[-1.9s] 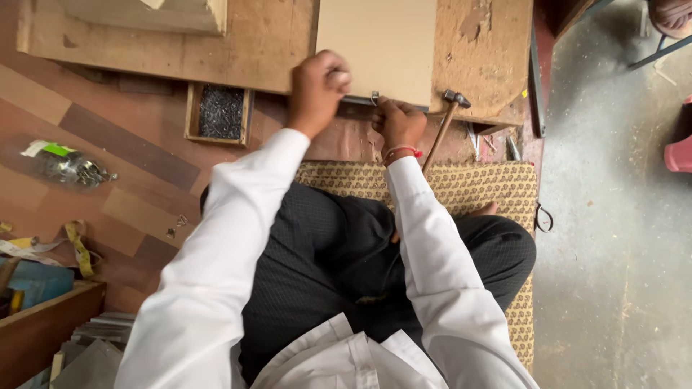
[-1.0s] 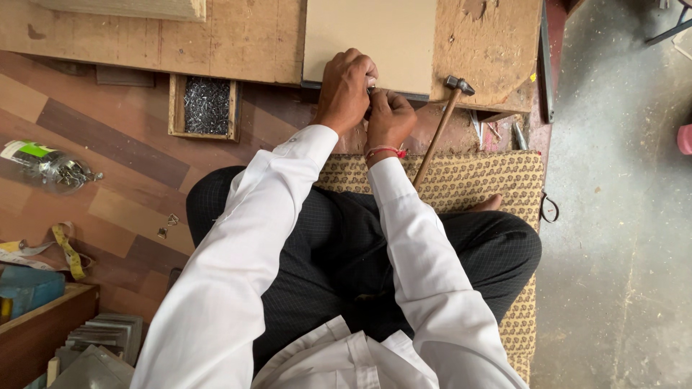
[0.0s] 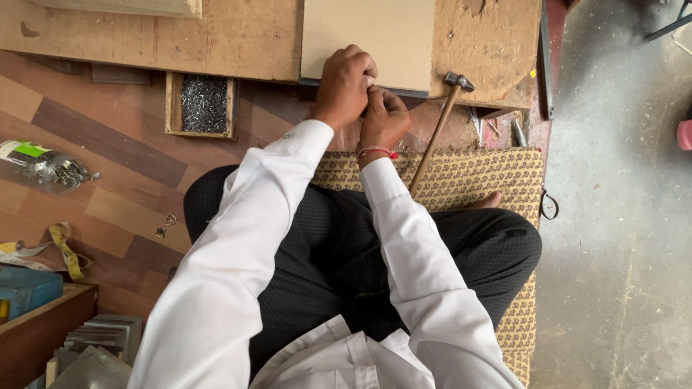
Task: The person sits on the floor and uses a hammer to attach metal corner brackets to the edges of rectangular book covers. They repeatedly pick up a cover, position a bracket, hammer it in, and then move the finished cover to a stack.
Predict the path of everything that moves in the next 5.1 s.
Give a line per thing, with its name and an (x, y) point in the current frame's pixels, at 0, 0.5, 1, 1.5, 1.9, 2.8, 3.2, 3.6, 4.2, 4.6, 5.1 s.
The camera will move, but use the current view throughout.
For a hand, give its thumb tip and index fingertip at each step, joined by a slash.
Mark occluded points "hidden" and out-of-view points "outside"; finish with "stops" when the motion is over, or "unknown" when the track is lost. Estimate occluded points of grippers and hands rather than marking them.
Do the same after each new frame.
wooden-handled hammer: (438, 130) (438, 130) (438, 130) outside outside outside outside hidden hidden hidden hidden
small metal bracket: (370, 86) outside outside hidden hidden hidden hidden hidden hidden hidden hidden
left hand: (367, 73)/(370, 73) outside outside unknown
right hand: (377, 86)/(372, 91) outside outside outside unknown

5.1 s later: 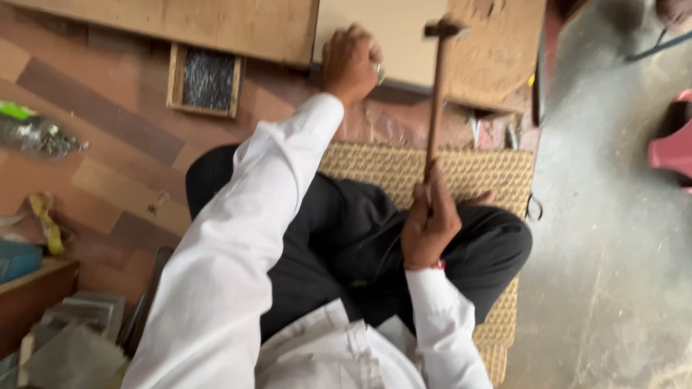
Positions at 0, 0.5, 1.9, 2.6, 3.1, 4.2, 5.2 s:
wooden-handled hammer: (436, 106) (428, 86) outside outside outside outside outside
tan rectangular cover board: (381, 35) (381, 35) outside outside outside outside outside
small metal bracket: (379, 73) (376, 66) outside stops
left hand: (366, 64)/(375, 60) (365, 58)/(373, 59) (353, 15)/(351, 39) (349, 8)/(348, 33) outside outside outside
right hand: (420, 189)/(431, 165) (410, 173)/(426, 148) (399, 152)/(412, 121) (397, 154)/(405, 123) (416, 115)/(432, 97) (378, 126)/(387, 90) (392, 119)/(395, 86)

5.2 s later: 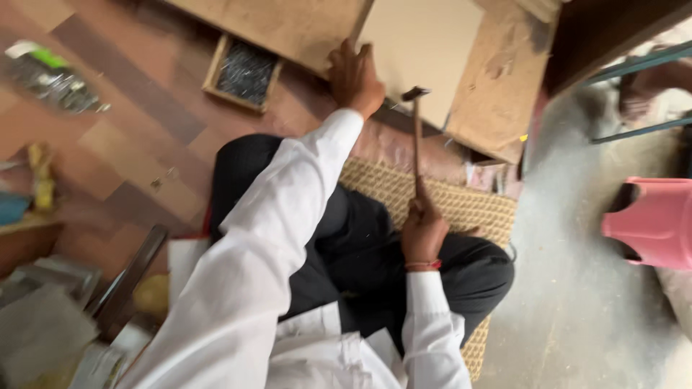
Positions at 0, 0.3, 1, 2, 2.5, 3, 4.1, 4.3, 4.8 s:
wooden-handled hammer: (417, 149) (413, 142) (429, 130) (495, 93) stops
tan rectangular cover board: (416, 54) (419, 52) (416, 58) (423, 21) (456, 102) hidden hidden hidden hidden
tan rectangular cover board: hidden hidden hidden outside outside outside outside outside (441, 22)
left hand: (369, 85)/(366, 49) (370, 78)/(354, 49) (367, 67)/(355, 42) (359, 44)/(369, 18) (311, 28)/(348, 49) (344, 68)/(355, 80) outside outside (293, 20)/(298, 9)
right hand: (411, 201)/(419, 178) (412, 204)/(420, 182) (417, 198)/(430, 179) (447, 163)/(439, 153) (477, 150)/(478, 131) unknown

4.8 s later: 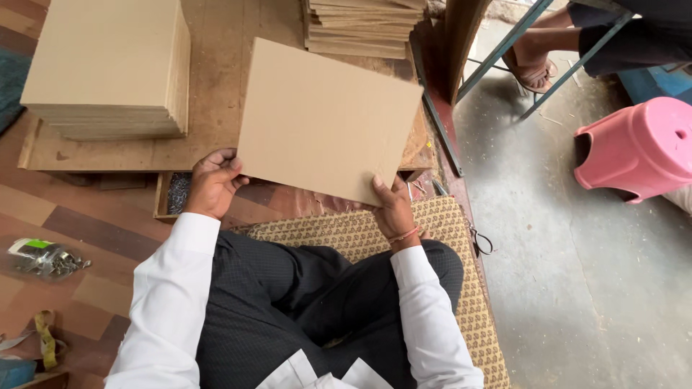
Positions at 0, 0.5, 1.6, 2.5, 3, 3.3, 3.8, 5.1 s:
tan rectangular cover board: (327, 121) (320, 137) (313, 121) (320, 113) stops
left hand: (236, 159)/(238, 150) (275, 162)/(285, 154) (286, 171)/(281, 156) (101, 271)/(98, 270) (114, 256)/(110, 256) (152, 266)/(150, 263) (155, 250)/(151, 246) (176, 188)/(180, 188)
right hand: (381, 176)/(371, 168) (369, 172)/(355, 156) (367, 176)/(365, 161) (339, 220)/(342, 205) (341, 217)/(345, 200) (337, 214)/(341, 199) (333, 211)/(337, 197) (316, 215)/(320, 198)

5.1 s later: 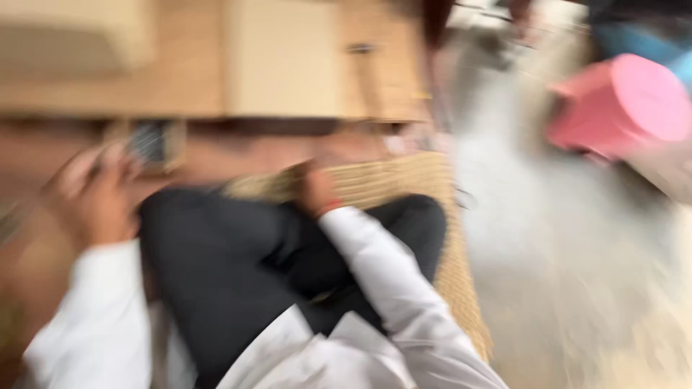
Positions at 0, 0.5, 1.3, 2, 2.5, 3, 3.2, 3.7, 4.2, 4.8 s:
small metal bracket: hidden hidden (308, 163) (309, 168) (308, 132) stops
left hand: (121, 154)/(125, 154) (285, 157)/(280, 158) (165, 123)/(163, 122) (157, 152)/(158, 152) (252, 104)/(255, 100) (304, 125)/(304, 125) (304, 125)/(305, 127) stops
right hand: (280, 182)/(284, 164) (299, 154)/(294, 148) (311, 167)/(309, 169) (312, 170)/(310, 174) (312, 137)/(313, 137) (315, 135)/(315, 135) (315, 136)/(315, 136) (314, 138)/(315, 138) (316, 138)/(315, 138) (319, 144)/(318, 137)

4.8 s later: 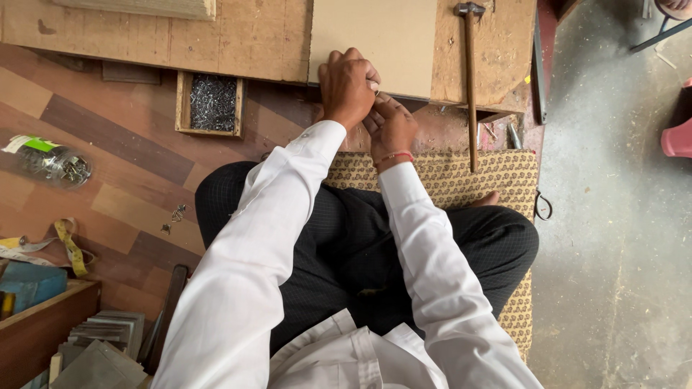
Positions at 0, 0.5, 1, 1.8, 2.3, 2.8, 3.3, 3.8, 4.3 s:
wooden-handled hammer: (471, 84) (466, 73) (398, 129) (413, 118) (408, 120) (416, 118) (403, 132) (415, 120) (411, 131)
right hand: (385, 103)/(384, 94) (468, 105)/(469, 100) (403, 190)/(413, 165) (410, 185)/(422, 160) stops

